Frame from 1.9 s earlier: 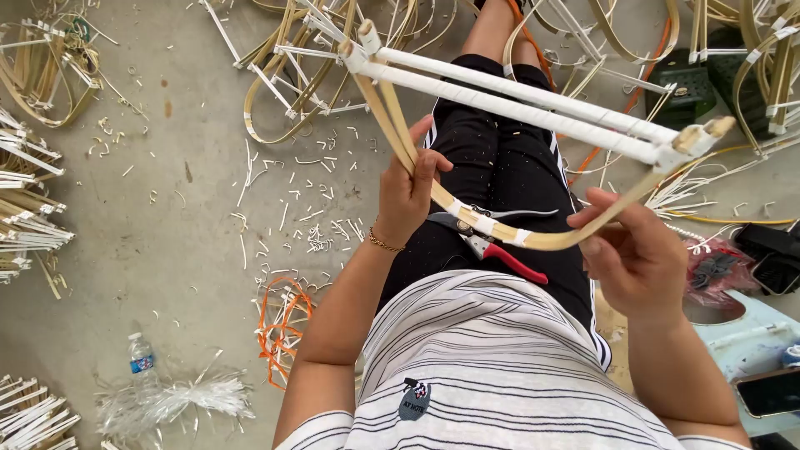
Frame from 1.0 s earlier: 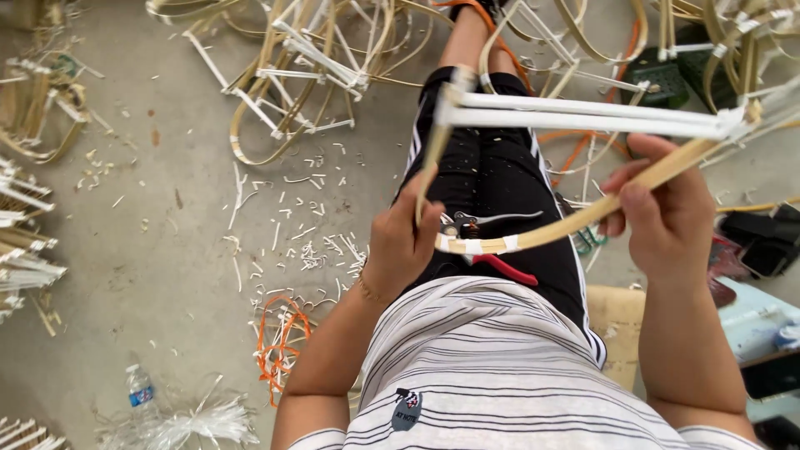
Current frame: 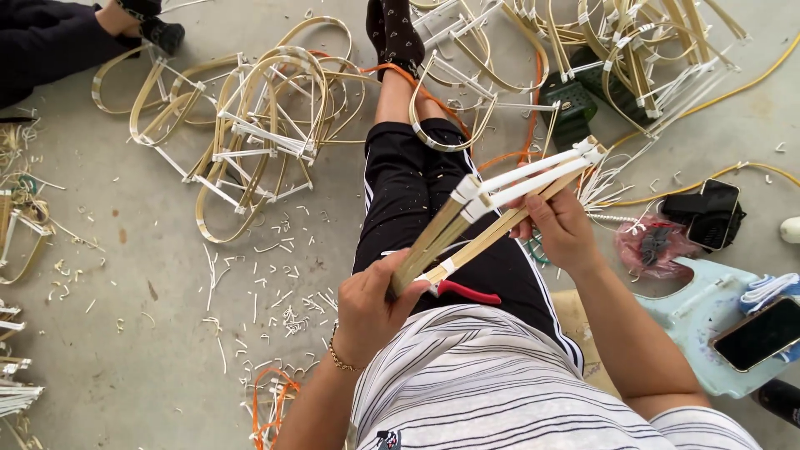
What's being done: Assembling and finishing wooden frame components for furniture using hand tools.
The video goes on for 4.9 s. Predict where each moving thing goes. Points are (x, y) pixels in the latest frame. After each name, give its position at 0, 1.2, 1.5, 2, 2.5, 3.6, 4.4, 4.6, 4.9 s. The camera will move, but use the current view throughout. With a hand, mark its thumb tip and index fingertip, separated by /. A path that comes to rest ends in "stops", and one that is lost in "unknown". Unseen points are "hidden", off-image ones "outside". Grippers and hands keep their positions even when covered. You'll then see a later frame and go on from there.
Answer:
U-shaped bamboo frame with white crossbars: (500, 215) (352, 256) (354, 261) (390, 192) (363, 182) (470, 220) (540, 242) (528, 240) (527, 238)
green-handled scissors: (538, 247) (540, 232) (544, 239) (491, 238) (465, 233) (484, 245) (467, 262) (460, 264) (463, 269)
left hand: (429, 283)/(407, 254) (388, 212)/(401, 204) (398, 213)/(408, 204) (394, 203)/(417, 207) (398, 213)/(419, 217) (417, 222)/(435, 224) (407, 208)/(415, 203) (411, 207)/(420, 204) (414, 207)/(420, 201)
right hand: (537, 199)/(524, 184) (542, 243)/(553, 225) (544, 249)/(557, 239) (491, 249)/(488, 224) (460, 248)/(465, 219) (482, 259)/(463, 228) (464, 288)/(458, 251) (460, 289)/(453, 253) (462, 292)/(456, 262)

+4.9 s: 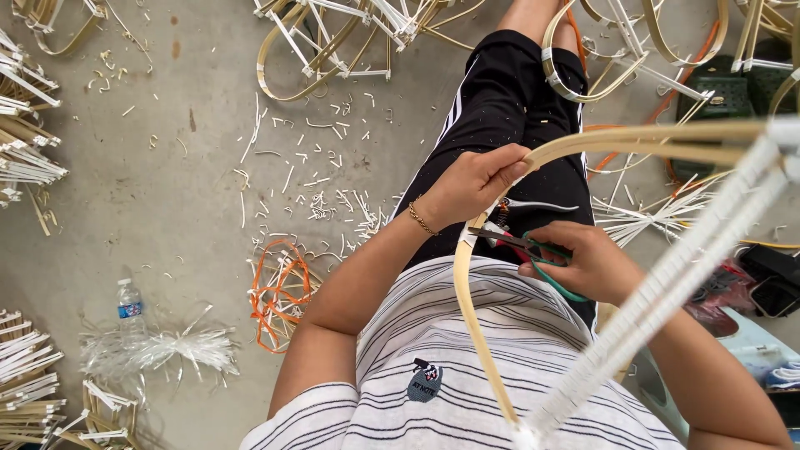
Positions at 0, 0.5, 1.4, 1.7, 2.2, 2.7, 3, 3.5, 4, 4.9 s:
U-shaped bamboo frame with white crossbars: (600, 244) (614, 267) (615, 96) (558, 161) (507, 121) outside stops
U-shaped bamboo frame with white crossbars: (644, 110) (644, 110) (644, 110) (644, 110) (644, 110) (644, 110) (672, 129) (625, 104) (562, 216) (541, 148)
green-handled scissors: (531, 250) (538, 246) (643, 248) (672, 249) stops
left hand: (526, 167)/(533, 162) (536, 174)/(540, 161) (495, 151)/(491, 134) (500, 152)/(491, 116) (467, 88)/(465, 71) (509, 176)/(499, 173) (510, 184)/(501, 183) (522, 133)/(529, 119) (506, 157)/(513, 151) (526, 148)/(540, 166)
right hand: (523, 274)/(528, 241) (527, 271)/(537, 235) (658, 154)/(680, 113) (612, 180)/(618, 148) (614, 190)/(638, 139) (583, 193)/(585, 181) (625, 183)/(626, 184) (596, 264)/(614, 249) (616, 256)/(637, 242) (628, 197)/(635, 162)

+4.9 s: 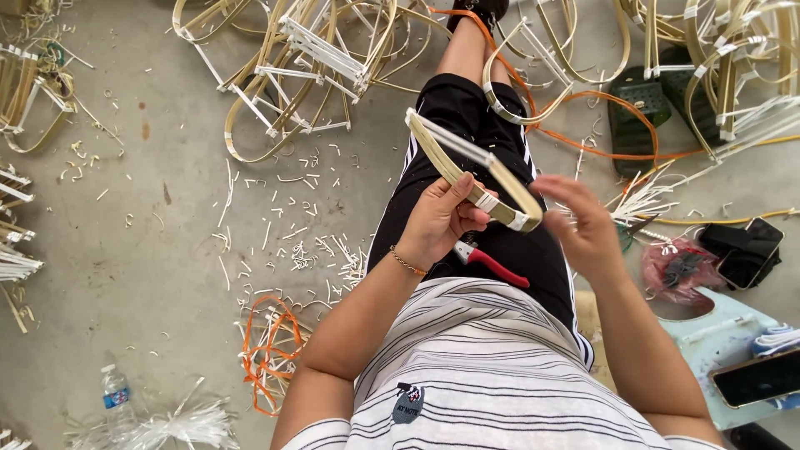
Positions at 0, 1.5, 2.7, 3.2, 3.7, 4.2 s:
U-shaped bamboo frame with white crossbars: (475, 172) (527, 254) (570, 230) (540, 204) (572, 203) (543, 221)
left hand: (462, 175)/(477, 188) (479, 218)/(472, 232) (558, 182)/(557, 166) (484, 136)/(486, 126) (527, 265)/(537, 231) (453, 154)/(456, 150)
right hand: (556, 203)/(553, 173) (555, 282)/(558, 260) (586, 213)/(591, 191) (602, 215)/(620, 186) (669, 186)/(634, 193) (642, 243)/(600, 239)

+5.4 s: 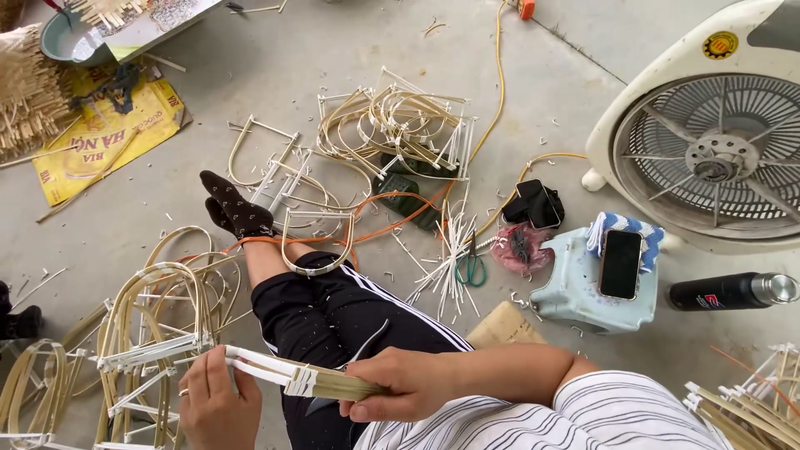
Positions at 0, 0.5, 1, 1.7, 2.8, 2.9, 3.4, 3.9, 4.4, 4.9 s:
U-shaped bamboo frame with white crossbars: (300, 379) (305, 385) (286, 374) (310, 329) (118, 388) stops
U-shaped bamboo frame with white crossbars: (316, 240) (316, 240) (316, 240) (316, 240) (328, 290) (322, 306) (308, 376) (304, 387) (303, 322) (334, 355)
left hand: (234, 358)/(218, 346) (249, 348)/(220, 352) (233, 353)/(195, 356) (280, 413)/(278, 392) (296, 373)/(268, 356) (299, 362)/(270, 329) (242, 342)/(239, 341) (226, 379)/(215, 361) (344, 418)/(334, 398) (235, 425)/(189, 421)
right hand: (359, 418)/(351, 411) (357, 430)/(348, 423) (354, 405)/(348, 400) (365, 274)/(350, 266) (330, 316)/(332, 309) (331, 334)/(327, 325) (272, 339)/(278, 324) (265, 355)/(242, 336) (324, 315)/(311, 310) (347, 347)/(328, 324)

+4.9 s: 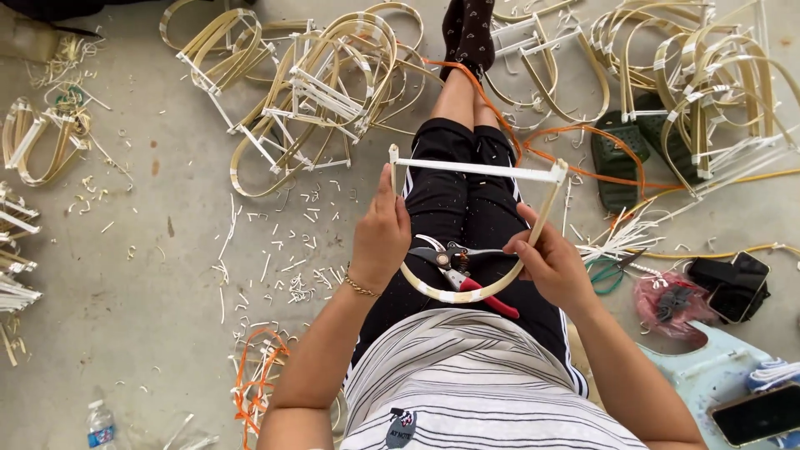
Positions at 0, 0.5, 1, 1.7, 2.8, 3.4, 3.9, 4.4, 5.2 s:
U-shaped bamboo frame with white crossbars: (472, 225) (478, 230) (440, 246) (482, 268) (464, 244) (464, 261) (454, 282) (462, 275) (426, 223)
left hand: (402, 200)/(385, 163) (400, 199)/(393, 173) (372, 162)/(383, 161) (461, 221)/(466, 216) (452, 217)/(459, 207) (482, 310)/(477, 287) (487, 335)/(482, 316) (482, 328)/(470, 318) (365, 172)/(376, 170)
right hand: (520, 243)/(521, 209) (514, 280)/(518, 238) (517, 241)/(506, 213) (453, 213)/(461, 191) (518, 185)/(507, 219) (533, 226)/(525, 246) unknown

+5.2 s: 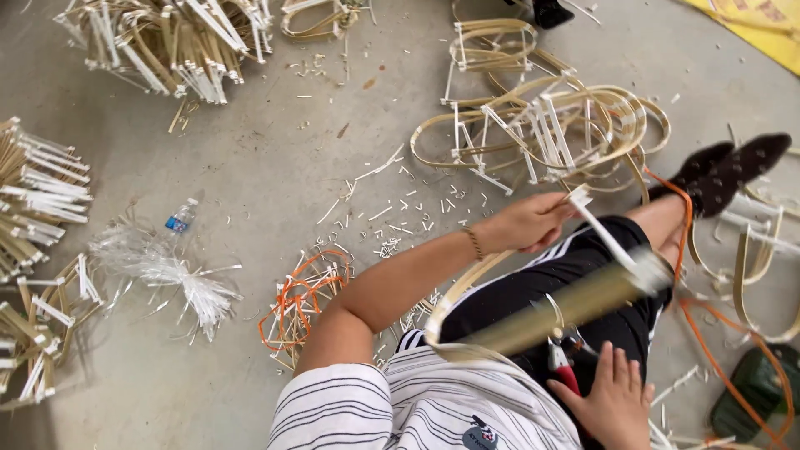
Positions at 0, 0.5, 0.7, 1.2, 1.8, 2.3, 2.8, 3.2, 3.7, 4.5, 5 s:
U-shaped bamboo frame with white crossbars: (544, 281) (477, 328) (479, 350) (472, 362) (503, 313) (513, 360) (550, 317) (525, 336) (513, 334) (523, 301) (498, 330)
red-handled pruning shears: (562, 356) (643, 351) (637, 356) (626, 361) (644, 351) (678, 329) (590, 352) (604, 335) (604, 335) (604, 335) (644, 363)
left hand: (575, 208)/(582, 213) (563, 289)/(572, 299) (572, 304)/(580, 311) (558, 324)/(565, 332) (553, 245)/(565, 241) (585, 320)/(619, 299) (587, 257)/(593, 255) (569, 343)/(561, 345) (572, 385)/(564, 375) (576, 308)/(596, 293) (577, 271)/(596, 275)
right hand: (556, 379)/(613, 340) (585, 408)/(586, 365) (574, 426)/(592, 357) (567, 415)/(589, 354) (571, 372)/(583, 351) (596, 342)/(610, 318) (575, 388)/(605, 361) (592, 368)/(568, 379) (569, 391)/(561, 416) (559, 367)/(602, 330) (570, 389)/(580, 366)

